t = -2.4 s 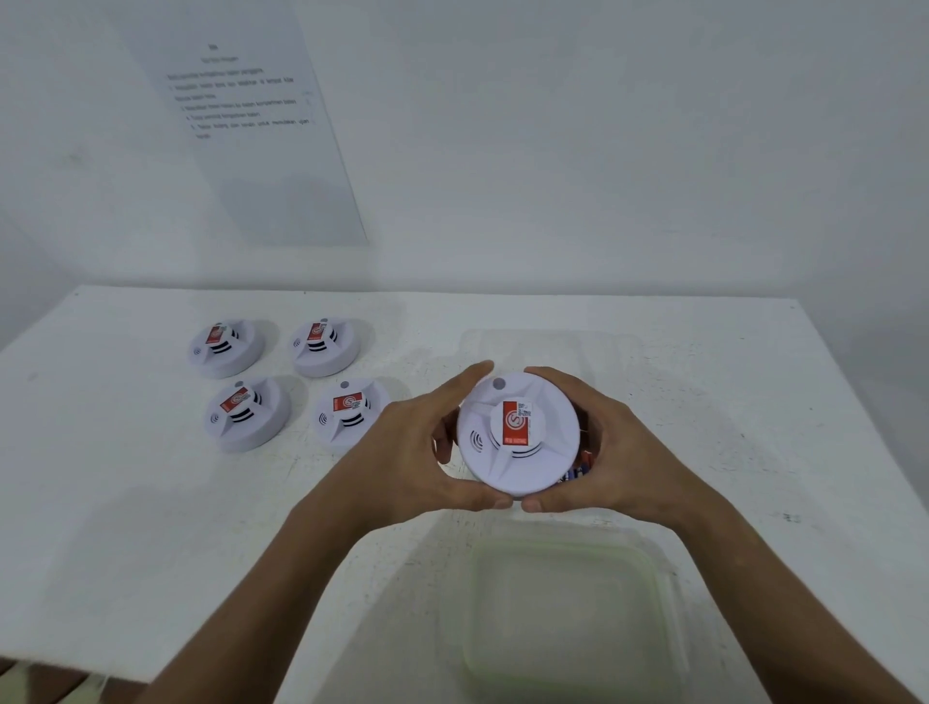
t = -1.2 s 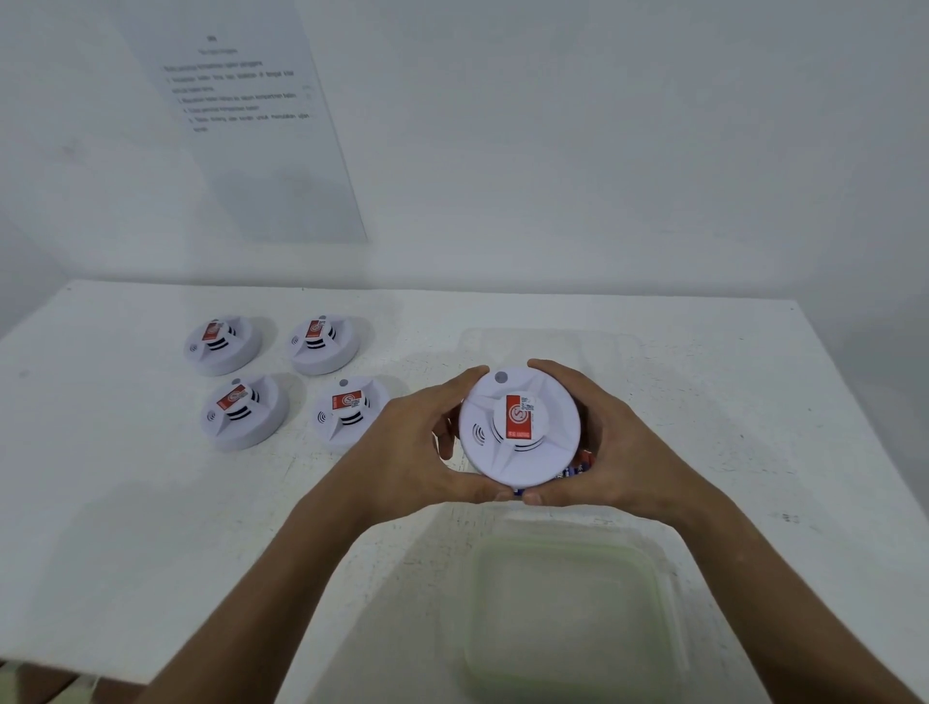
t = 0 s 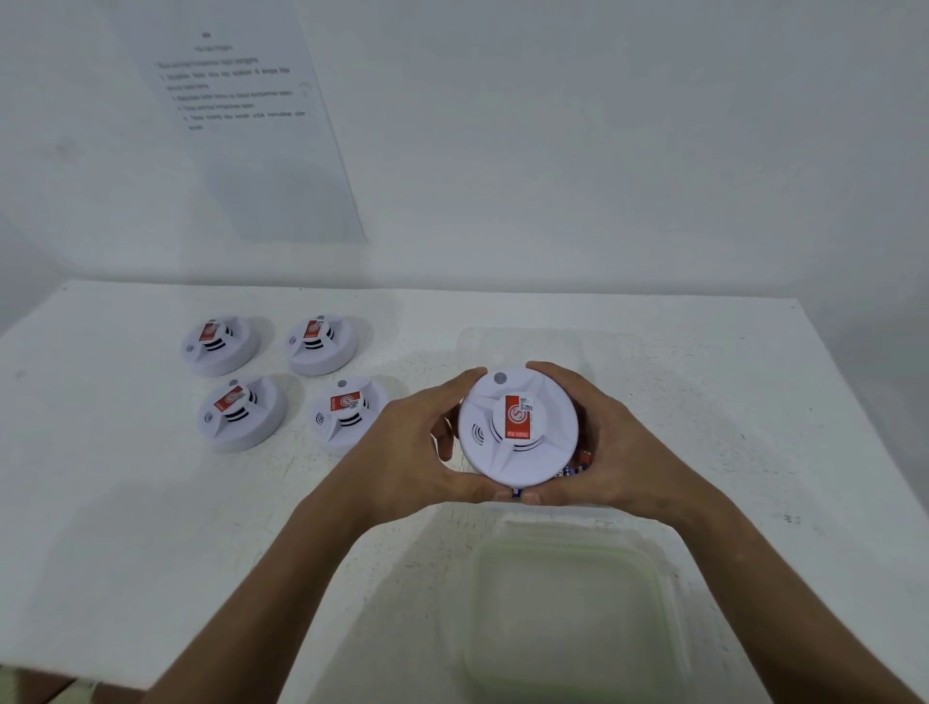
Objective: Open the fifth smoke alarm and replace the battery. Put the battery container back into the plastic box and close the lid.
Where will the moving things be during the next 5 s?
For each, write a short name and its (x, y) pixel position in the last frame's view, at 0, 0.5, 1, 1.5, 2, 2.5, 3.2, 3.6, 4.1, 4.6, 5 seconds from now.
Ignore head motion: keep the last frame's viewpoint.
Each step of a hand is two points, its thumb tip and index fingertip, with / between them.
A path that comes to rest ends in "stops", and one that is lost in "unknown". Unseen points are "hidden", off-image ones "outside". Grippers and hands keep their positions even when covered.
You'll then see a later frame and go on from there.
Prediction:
white smoke alarm with red label: (518, 425) (503, 419) (421, 321) (420, 339) stops
clear plastic lid with green rim: (569, 615) (569, 615) (569, 615) (569, 615) (569, 615) (569, 615) (572, 588) (573, 415) (553, 344) (558, 339) (559, 336)
left hand: (513, 479)/(514, 376) (497, 476)/(497, 372) (422, 362)/(409, 302) (417, 372)/(409, 339) (418, 344)/(401, 290) (531, 553)/(532, 474) outside/(492, 551) (538, 550)/(491, 369) (547, 394)/(494, 290) (540, 378)/(511, 286) (538, 383)/(537, 280)
right hand: (522, 492)/(520, 373) (510, 484)/(505, 365) (438, 365)/(426, 295) (436, 368)/(434, 328) (435, 349)/(435, 283) (609, 562)/(618, 466) outside/(648, 594) (616, 547)/(664, 399) (584, 390)/(616, 305) (587, 381)/(623, 294) (580, 377)/(591, 272)

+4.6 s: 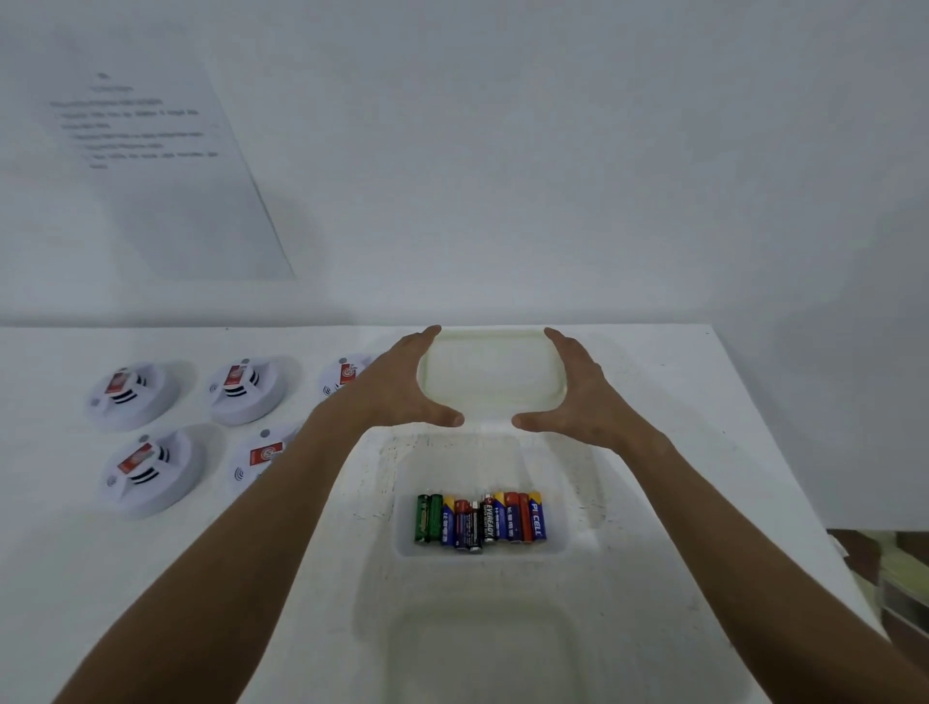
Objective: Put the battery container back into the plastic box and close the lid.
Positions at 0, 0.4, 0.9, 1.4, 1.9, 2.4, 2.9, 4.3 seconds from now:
clear plastic lid with green rim: (486, 660) (486, 660) (486, 660) (486, 660) (486, 660) (486, 660) (502, 655) (493, 470)
left hand: (466, 418)/(438, 324) (465, 422)/(464, 317) (479, 419)/(468, 317) (486, 420)/(453, 312) (470, 385)/(432, 323) (469, 404)/(462, 353) outside/(430, 621) (455, 591)/(436, 435)
right hand: (513, 418)/(546, 329) (506, 414)/(514, 308) (508, 421)/(506, 317) (503, 420)/(528, 309) (506, 423)/(535, 324) (514, 417)/(529, 341) outside/(549, 616) (511, 585)/(535, 434)

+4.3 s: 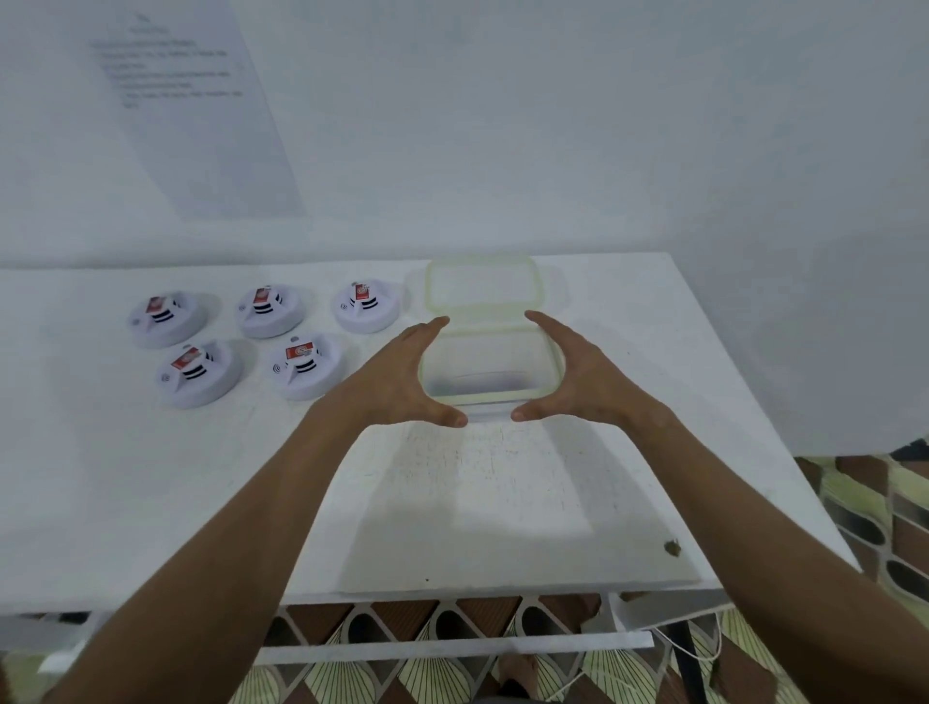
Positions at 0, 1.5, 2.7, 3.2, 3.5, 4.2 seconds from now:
clear plastic lid with green rim: (491, 361) (492, 372) (492, 377) (492, 380) (493, 379) (485, 378)
left hand: (469, 421)/(447, 316) (477, 424)/(467, 311) (479, 431)/(465, 324) (475, 423)/(470, 324) (485, 423)/(452, 309) (448, 344)/(410, 308)
right hand: (511, 416)/(526, 313) (505, 424)/(507, 307) (497, 428)/(504, 320) (500, 422)/(498, 324) (496, 423)/(525, 306) (499, 414)/(532, 317)

